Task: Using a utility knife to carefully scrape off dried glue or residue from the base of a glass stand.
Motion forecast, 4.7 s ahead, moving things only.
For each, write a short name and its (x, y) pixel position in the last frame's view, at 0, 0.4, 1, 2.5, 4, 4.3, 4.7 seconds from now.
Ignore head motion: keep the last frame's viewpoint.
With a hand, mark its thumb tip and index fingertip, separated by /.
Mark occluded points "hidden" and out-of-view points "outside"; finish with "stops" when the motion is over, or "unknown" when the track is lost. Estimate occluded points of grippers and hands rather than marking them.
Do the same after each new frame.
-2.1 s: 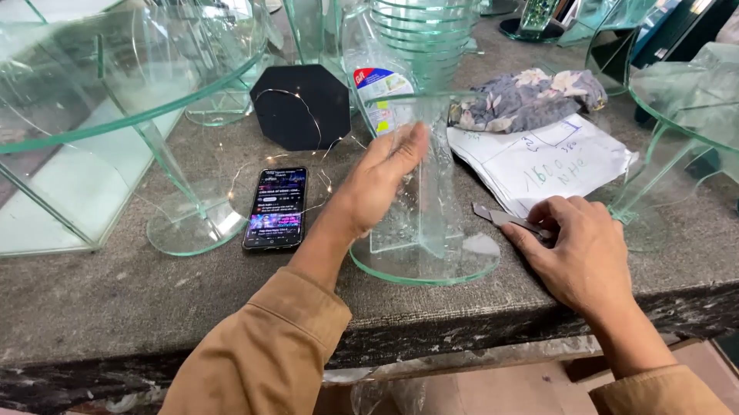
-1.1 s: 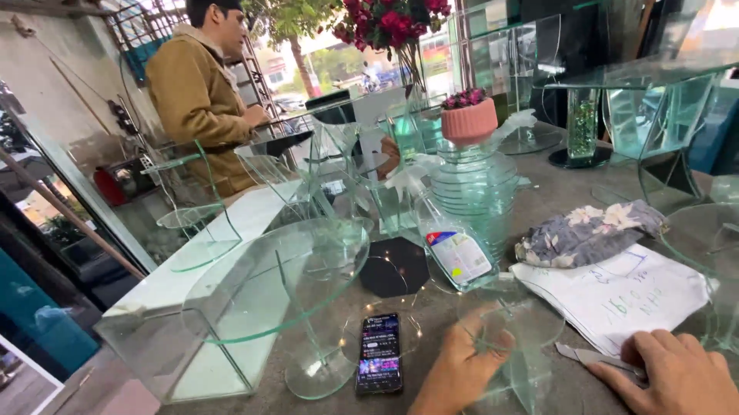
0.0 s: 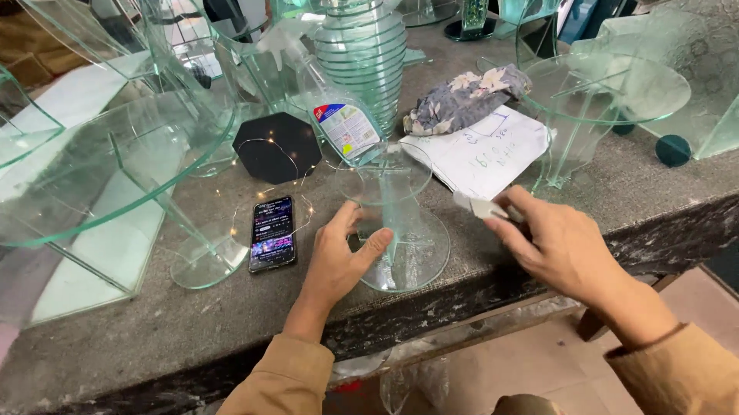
silver metal utility knife: (494, 211) (442, 271) (431, 275) (430, 254) (430, 255) (462, 256) (472, 268)
left hand: (393, 232)/(369, 194) (397, 235)/(377, 221) (401, 238)/(378, 225) stops
right hand: (492, 223)/(498, 212) (442, 280)/(464, 266) (428, 278)/(450, 276) (425, 262)/(450, 260) (425, 261)/(442, 263) (458, 259)/(479, 266) (464, 277)/(492, 278)

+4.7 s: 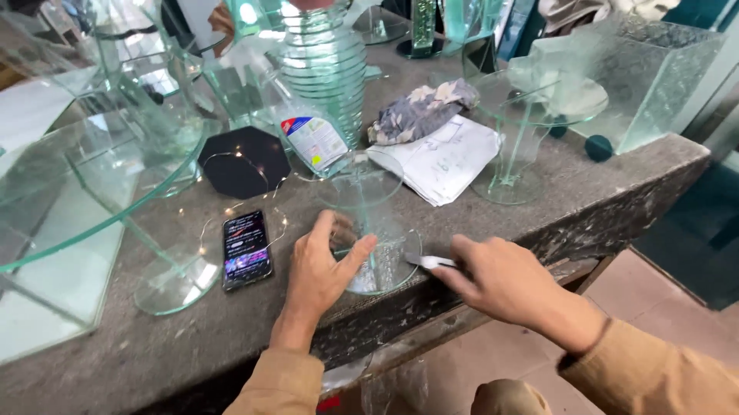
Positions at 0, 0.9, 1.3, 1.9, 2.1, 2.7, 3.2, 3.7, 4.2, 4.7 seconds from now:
silver metal utility knife: (441, 263) (405, 254) (407, 255) (410, 256) (411, 256) (433, 250) (403, 249) (422, 262) (407, 267) (411, 260)
right hand: (435, 271)/(459, 271) (399, 265)/(422, 266) unknown

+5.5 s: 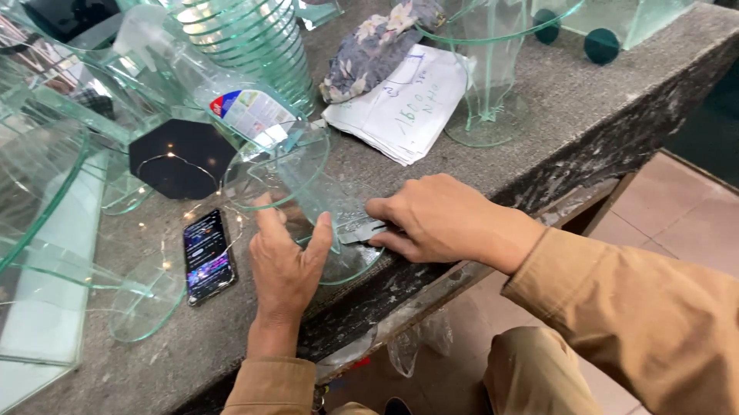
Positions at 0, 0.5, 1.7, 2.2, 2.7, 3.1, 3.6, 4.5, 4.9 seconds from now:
small glass stand with two round plates: (309, 205) (312, 205) (303, 190) (299, 180) (304, 192) (305, 193) (303, 195) (292, 196) (273, 196)
silver metal utility knife: (375, 231) (373, 236) (415, 169) stops
left hand: (321, 218)/(282, 197) (327, 218)/(286, 194) (289, 136)/(303, 151) (285, 129)/(305, 160) (290, 152)/(291, 163) (270, 172)/(295, 199) (276, 180)/(292, 195) (294, 190)/(279, 176) (251, 184)/(277, 165)
right hand: (375, 238)/(392, 226) (377, 246)/(390, 235) (332, 230)/(347, 183) (320, 249)/(353, 182) (326, 259)/(356, 185) (320, 259)/(353, 187) (321, 259)/(353, 190) (322, 269)/(348, 188) (344, 253)/(357, 174)

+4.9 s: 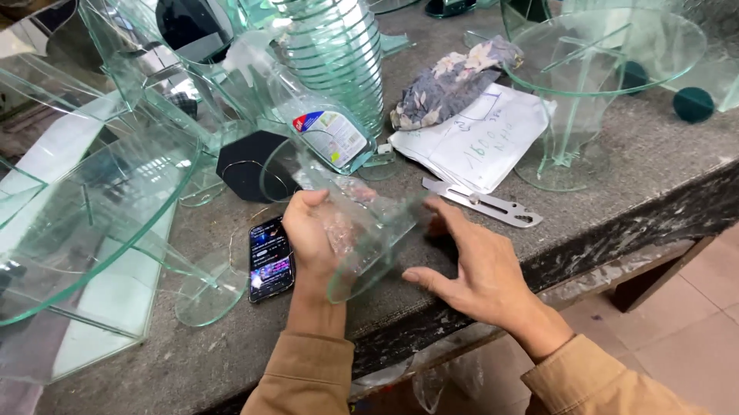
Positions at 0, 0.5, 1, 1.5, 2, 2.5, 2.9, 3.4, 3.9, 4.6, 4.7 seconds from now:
small glass stand with two round plates: (341, 211) (368, 226) (369, 229) (399, 253) (367, 244) (382, 226) stops
silver metal utility knife: (483, 203) (483, 203) (483, 203) (483, 203) (474, 204) (466, 204) (476, 204) (505, 281) (447, 257) (440, 259) (440, 265)
left hand: (323, 198)/(348, 183) (341, 203)/(366, 200) (337, 203)/(370, 199) (369, 205)/(412, 240) (377, 233)/(359, 165) (391, 232)/(378, 160) (379, 238)/(360, 192) (379, 245)/(368, 231) (380, 245)/(368, 250) stops
right hand: (407, 278)/(428, 203) (414, 272)/(425, 222) (419, 262)/(426, 213) (443, 266)/(457, 265) (442, 267)/(429, 249) (470, 219)/(473, 191) (502, 215)/(502, 202) (496, 309)/(480, 274) (464, 267)/(453, 256) (464, 266)/(449, 255) (462, 269)/(439, 253)

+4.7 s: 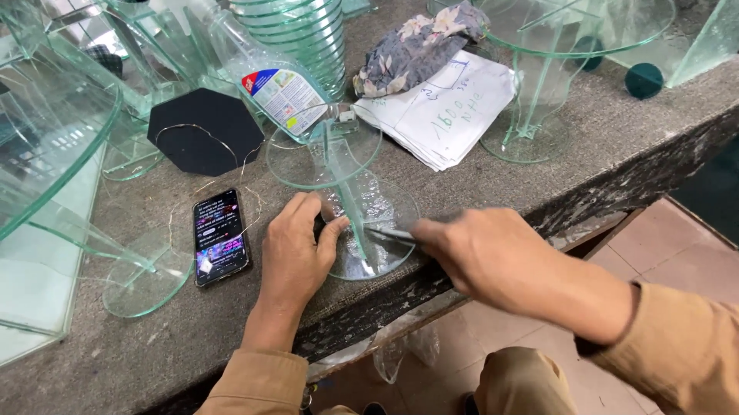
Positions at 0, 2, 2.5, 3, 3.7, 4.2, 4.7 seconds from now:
small glass stand with two round plates: (345, 193) (314, 254) (333, 194) (334, 194) (344, 198) stops
silver metal utility knife: (408, 237) (561, 354) (409, 214) (406, 217) (407, 220) (416, 225) (403, 228)
left hand: (344, 219)/(330, 226) outside/(317, 363) (346, 204)/(341, 192) (344, 202)/(329, 191) (367, 210)/(330, 215) (364, 209)/(331, 209) (362, 207)/(332, 217)
right hand: (430, 241)/(406, 226) (567, 370)/(542, 367) (424, 218)/(438, 218) (430, 222)/(434, 222) (416, 223)/(434, 221) (439, 236)/(417, 207) (430, 232)/(403, 214)

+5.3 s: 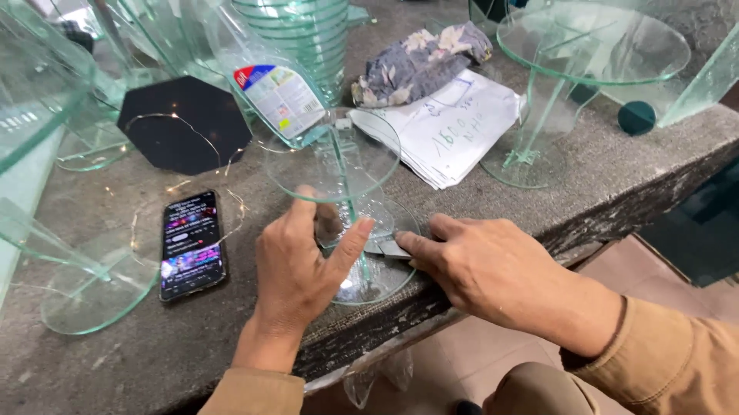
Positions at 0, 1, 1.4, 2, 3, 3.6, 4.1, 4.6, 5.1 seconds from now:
silver metal utility knife: (395, 249) (415, 253) (428, 243) (396, 246) (416, 243) (412, 245) (406, 248) (458, 236) (398, 246)
right hand: (415, 264)/(403, 239) (435, 266)/(416, 238) (439, 257)/(428, 231) (410, 263)/(401, 242) (428, 254)/(418, 240) (425, 258)/(421, 253) (420, 262)/(406, 236) (475, 252)/(465, 230) (413, 256)/(406, 245)

